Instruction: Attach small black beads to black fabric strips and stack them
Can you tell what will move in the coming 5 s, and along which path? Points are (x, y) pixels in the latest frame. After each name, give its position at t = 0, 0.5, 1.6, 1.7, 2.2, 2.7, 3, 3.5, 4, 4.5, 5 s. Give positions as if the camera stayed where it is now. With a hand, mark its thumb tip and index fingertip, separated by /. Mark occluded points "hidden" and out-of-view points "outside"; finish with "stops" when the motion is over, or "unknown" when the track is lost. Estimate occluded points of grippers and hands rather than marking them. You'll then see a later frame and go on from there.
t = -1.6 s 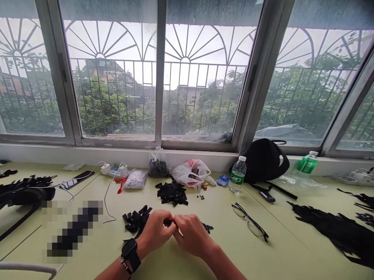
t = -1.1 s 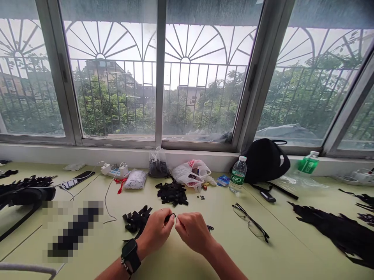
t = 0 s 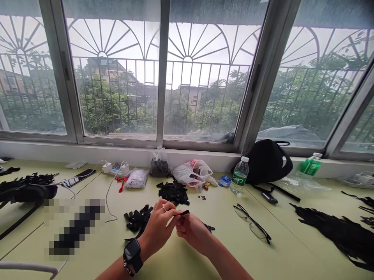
short black fabric strip: (184, 213) (183, 215) (182, 217) (182, 217) (181, 216) (179, 216) (179, 212) (189, 214) (187, 203) stops
left hand: (178, 217)/(185, 214) (178, 217)/(182, 219) (178, 218)/(181, 221) (177, 217)/(180, 221) (175, 215)/(180, 217) (176, 215)/(180, 216) (171, 214)/(176, 215) (162, 217)/(170, 216) (166, 221)/(173, 223) (167, 224)/(174, 226) (167, 226)/(174, 228)
right hand: (179, 214)/(181, 219) (179, 214)/(182, 220) (178, 208)/(181, 220) (178, 208)/(182, 220) (178, 208)/(180, 219) (179, 208)/(184, 218) (180, 208)/(184, 217) (185, 206)/(187, 210) (189, 203)/(195, 215) (197, 210)/(204, 221) (197, 211)/(205, 221)

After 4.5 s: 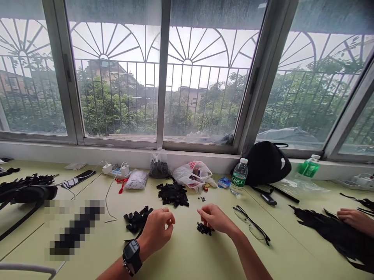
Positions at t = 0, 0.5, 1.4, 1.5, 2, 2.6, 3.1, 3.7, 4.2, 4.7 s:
short black fabric strip: hidden hidden hidden hidden hidden hidden hidden (187, 204) (182, 222) (180, 214)
left hand: (167, 225)/(174, 227) (166, 227)/(174, 229) (168, 223)/(176, 221) (168, 220)/(175, 214) (172, 223)/(171, 212) (174, 222)/(172, 218) (174, 221)/(173, 217) (173, 211)/(178, 213) (178, 215)/(182, 215) (179, 215)/(177, 219)
right hand: (196, 211)/(203, 222) (197, 212)/(205, 223) (198, 208)/(202, 216) (197, 208)/(197, 214) (186, 216)/(182, 208) (187, 214)/(183, 211) (188, 209)/(184, 199) (189, 205)/(185, 200) (180, 210)/(176, 213) (180, 211)/(179, 209)

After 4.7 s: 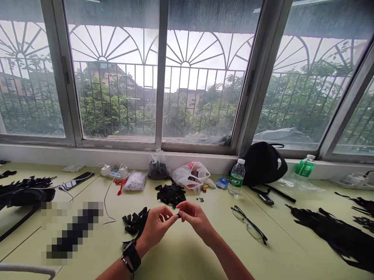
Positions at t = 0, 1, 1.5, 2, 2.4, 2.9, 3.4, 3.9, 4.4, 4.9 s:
short black fabric strip: (179, 215) (179, 213) (171, 219) (170, 222) (169, 227) (169, 226) hidden hidden hidden (173, 215)
left hand: (178, 216)/(176, 220) (177, 219)/(178, 220) (172, 220)/(175, 227) (172, 223)/(172, 231) (173, 226)/(171, 234) (172, 227)/(170, 235) (171, 227)/(170, 235) (172, 228)/(171, 234) (173, 227)/(172, 234) (172, 213)/(168, 224)
right hand: (179, 211)/(177, 210) (183, 207)/(182, 207) (179, 224)/(177, 227) (177, 225)/(176, 228) (178, 229)/(176, 230) (177, 229)/(176, 232) (172, 229)/(176, 231) (172, 229)/(175, 230) (175, 228)/(175, 230) (180, 213)/(180, 221)

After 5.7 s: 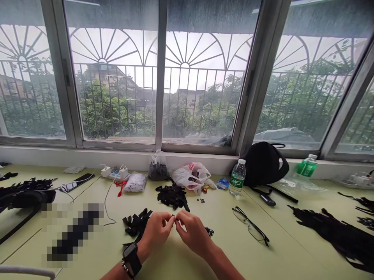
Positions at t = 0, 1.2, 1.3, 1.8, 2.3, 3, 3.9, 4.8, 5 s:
short black fabric strip: (187, 208) (187, 208) (187, 208) (183, 210) (178, 213) (176, 218) (174, 222) (170, 228) (170, 228)
left hand: (175, 219)/(171, 231) (167, 224)/(166, 224) (167, 224)/(167, 224) (170, 226)/(171, 226) (176, 222)/(179, 213) (174, 219)/(175, 223) (174, 224)/(176, 226) (174, 230)/(172, 238) (173, 230)/(173, 237)
right hand: (179, 223)/(179, 228) (202, 227)/(208, 228) (201, 225)/(206, 227) (189, 219)/(184, 215) (182, 213)/(182, 213) (179, 218)/(181, 220) (179, 225)/(177, 227) (176, 233)/(177, 235) (176, 233)/(176, 234)

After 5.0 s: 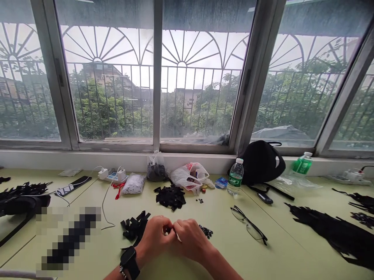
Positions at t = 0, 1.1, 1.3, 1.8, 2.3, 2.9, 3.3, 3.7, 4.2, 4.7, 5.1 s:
short black fabric strip: (168, 229) (168, 229) (168, 227) (168, 229) hidden hidden hidden (168, 227) (169, 239) (171, 225) (172, 211)
left hand: (172, 231)/(172, 238) (173, 232)/(173, 239) (173, 229)/(173, 237) (173, 230)/(172, 237) (174, 228)/(172, 236) (173, 229)/(173, 235) (173, 229)/(173, 235) (173, 228)/(173, 235) (173, 229)/(174, 235) (172, 216)/(170, 225) (173, 212)/(171, 224)
right hand: (175, 233)/(175, 235) (177, 234)/(177, 236) (175, 232)/(175, 233) (177, 234)/(176, 234) (177, 230)/(176, 233) (173, 229)/(174, 232) (174, 229)/(175, 232) (177, 230)/(176, 232) (173, 229)/(175, 232) (177, 218)/(175, 226) (173, 220)/(172, 226)

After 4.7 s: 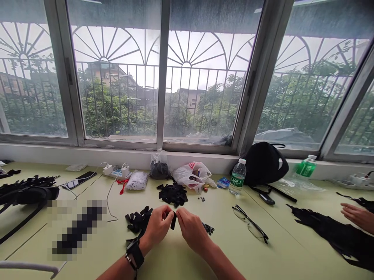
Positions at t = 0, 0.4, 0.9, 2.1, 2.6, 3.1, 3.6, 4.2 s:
short black fabric strip: (174, 221) (175, 208) (176, 209) hidden hidden hidden hidden hidden
left hand: (175, 213)/(172, 221) (176, 209)/(174, 220) (178, 212)/(177, 224) (175, 230)/(181, 229) (175, 233)/(180, 234) (174, 234)/(181, 236) (175, 234)/(180, 235) (174, 231)/(179, 233)
right hand: (180, 215)/(178, 222) (176, 216)/(174, 222) (178, 215)/(178, 224) (200, 208)/(206, 215) (203, 217)/(209, 219) (203, 217)/(201, 219) (203, 222)/(203, 226) (185, 217)/(177, 211)

